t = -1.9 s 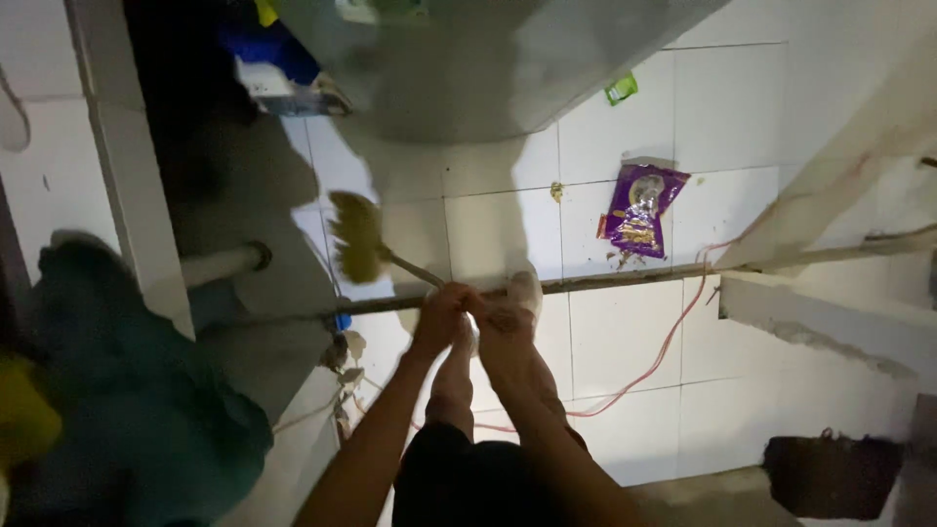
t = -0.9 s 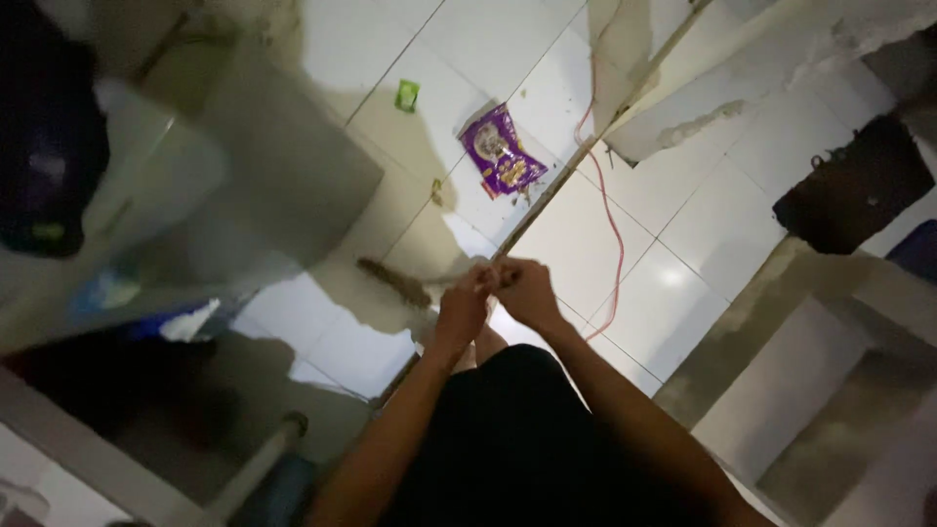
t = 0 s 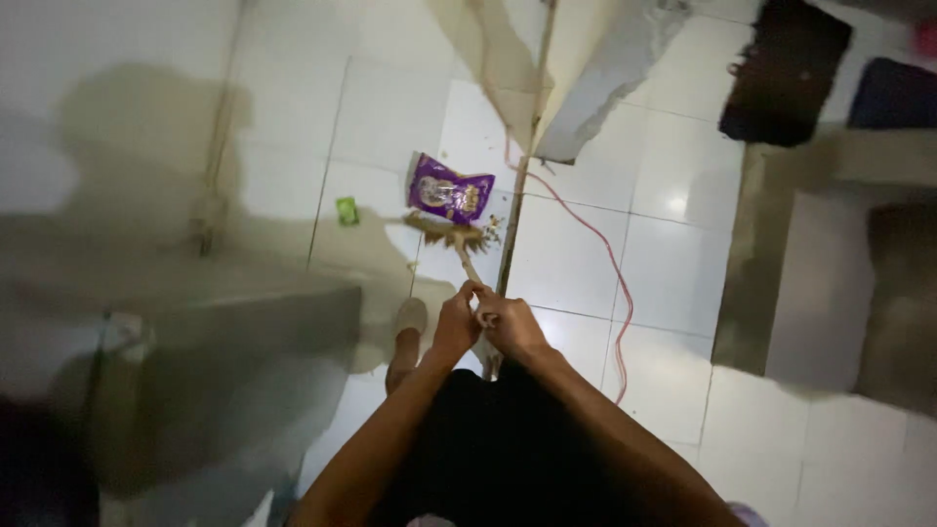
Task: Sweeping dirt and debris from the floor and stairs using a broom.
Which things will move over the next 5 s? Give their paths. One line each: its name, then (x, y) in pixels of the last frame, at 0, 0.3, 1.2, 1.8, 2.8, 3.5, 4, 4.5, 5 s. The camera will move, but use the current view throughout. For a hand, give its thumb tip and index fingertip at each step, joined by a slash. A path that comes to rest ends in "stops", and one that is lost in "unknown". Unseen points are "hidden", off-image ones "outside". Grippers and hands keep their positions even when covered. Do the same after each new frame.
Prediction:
straw broom with bamboo handle: (467, 263) (448, 300) (466, 279) (523, 396) outside (545, 508) (510, 302) (572, 337) (883, 398)
left hand: (495, 306)/(480, 289) (487, 353)/(494, 334) (465, 323)/(475, 324) (544, 451)/(573, 458) outside (530, 526)/outside (511, 346)/(532, 357) (572, 356)/(595, 351) (838, 417)/(862, 433)
right hand: (486, 323)/(486, 321) (482, 357)/(483, 361) (463, 326)/(472, 325) (568, 492)/(586, 485) outside outside (547, 399)/(546, 418) (595, 356)/(622, 340) (874, 495)/(911, 498)

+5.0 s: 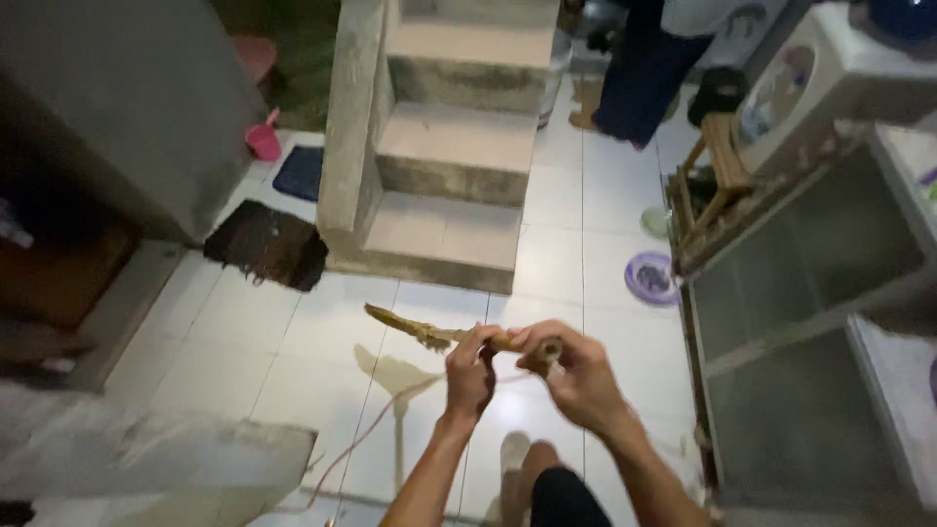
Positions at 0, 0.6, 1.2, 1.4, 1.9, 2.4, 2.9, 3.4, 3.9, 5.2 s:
straw broom with bamboo handle: (461, 337) (501, 130) (410, 24) (420, 8) outside outside outside outside outside outside
left hand: (489, 344)/(498, 334) (524, 162)/(531, 143) (447, 36)/(448, 16) (458, 31)/(460, 14) outside outside outside outside outside outside
right hand: (529, 362)/(523, 350) (542, 146)/(539, 137) outside outside outside outside outside outside outside outside

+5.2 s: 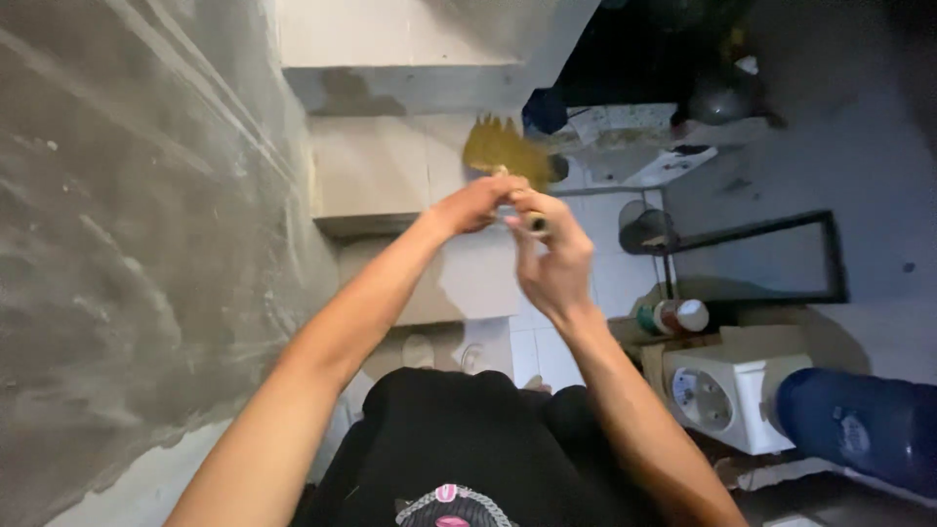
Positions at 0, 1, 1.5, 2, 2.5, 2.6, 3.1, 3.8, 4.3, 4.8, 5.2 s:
straw broom with bamboo handle: (509, 183) (607, 232) (499, 297) (534, 310) (478, 362) (509, 382) (485, 422) (526, 403) (585, 433) (451, 404) (470, 472)
left hand: (503, 214)/(528, 198) (589, 236)/(629, 221) (492, 304)/(513, 285) (522, 318)/(544, 308) (469, 367)/(491, 344) (506, 379)/(530, 358) (498, 407)/(517, 403) (528, 385)/(544, 386) (586, 430)/(611, 435) (452, 381)/(451, 371) (486, 451)/(488, 446)
right hand: (512, 216)/(522, 196) (682, 291)/(706, 292) (620, 325)/(633, 315) (564, 344)/(580, 339) (564, 379)/(574, 378) (605, 436)/(616, 428) (551, 482)/(562, 481) (545, 458)/(547, 451) (669, 518)/(681, 513) (467, 459)/(470, 456) (533, 520)/(540, 514)

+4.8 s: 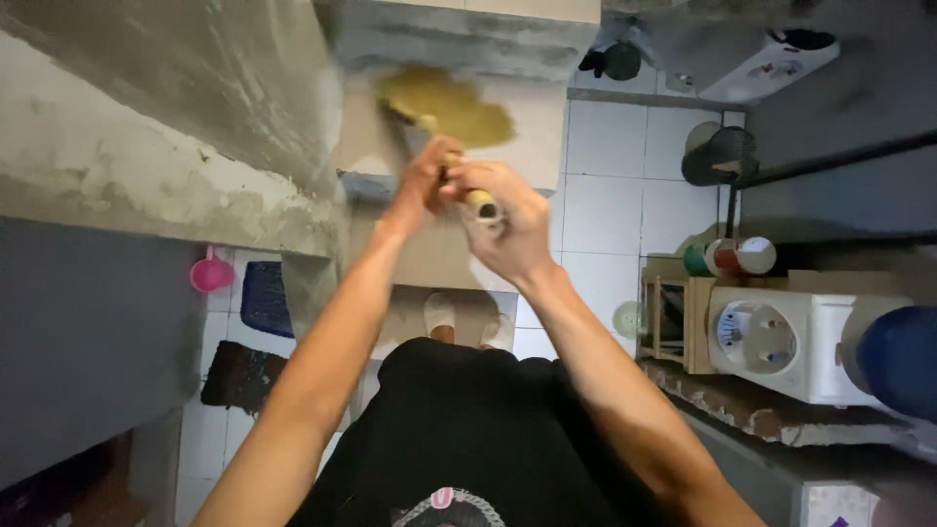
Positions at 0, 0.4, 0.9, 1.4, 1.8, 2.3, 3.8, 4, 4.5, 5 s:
straw broom with bamboo handle: (447, 154) (460, 252) (420, 292) (491, 268) (526, 327) (578, 304) (445, 343) (422, 370) (422, 393) (411, 423)
left hand: (456, 158)/(457, 149) (490, 259)/(493, 248) (433, 293)/(443, 278) (501, 283)/(516, 274) (524, 337)/(544, 331) (585, 327)/(598, 316) (468, 338)/(476, 327) (441, 372)/(446, 357) (441, 397)/(456, 393) (431, 419)/(448, 413)
right hand: (455, 196)/(462, 182) (549, 300)/(564, 291) (496, 323)/(490, 328) (563, 318)/(563, 318) (601, 381)/(614, 389) (624, 376)/(628, 367) (489, 352)/(497, 351) (446, 386)/(450, 382) (459, 419)/(467, 418) (449, 454)/(460, 454)

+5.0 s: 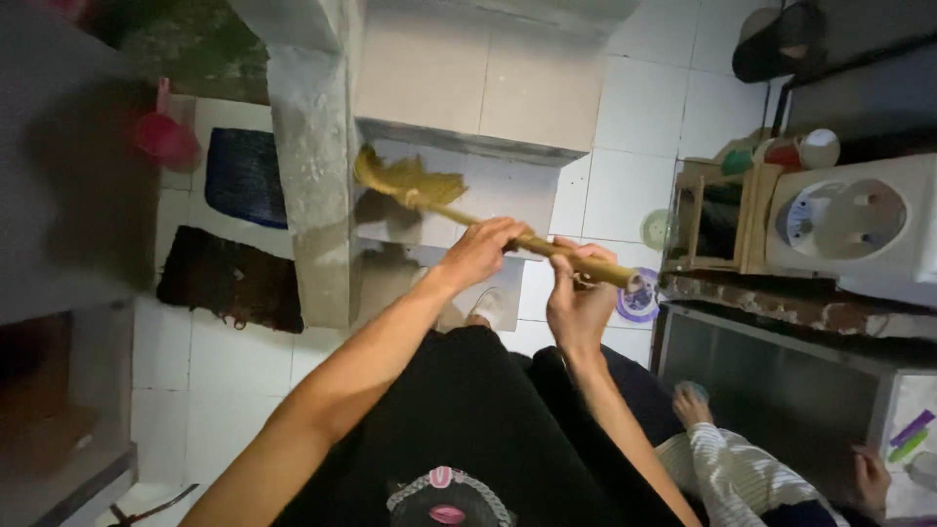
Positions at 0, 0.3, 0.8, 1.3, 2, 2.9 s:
straw broom with bamboo handle: (483, 228) (504, 293) (498, 249) (534, 307) (599, 377) (564, 448)
left hand: (501, 241)/(529, 228) (508, 302)/(543, 286) (509, 260)/(532, 250) (552, 319)/(575, 307) (600, 401)/(627, 403) (573, 434)/(587, 437)
right hand: (557, 257)/(578, 252) (578, 314)/(597, 303) (558, 287)/(577, 283) (619, 347)/(641, 343) (638, 434)/(669, 439) (595, 503)/(606, 509)

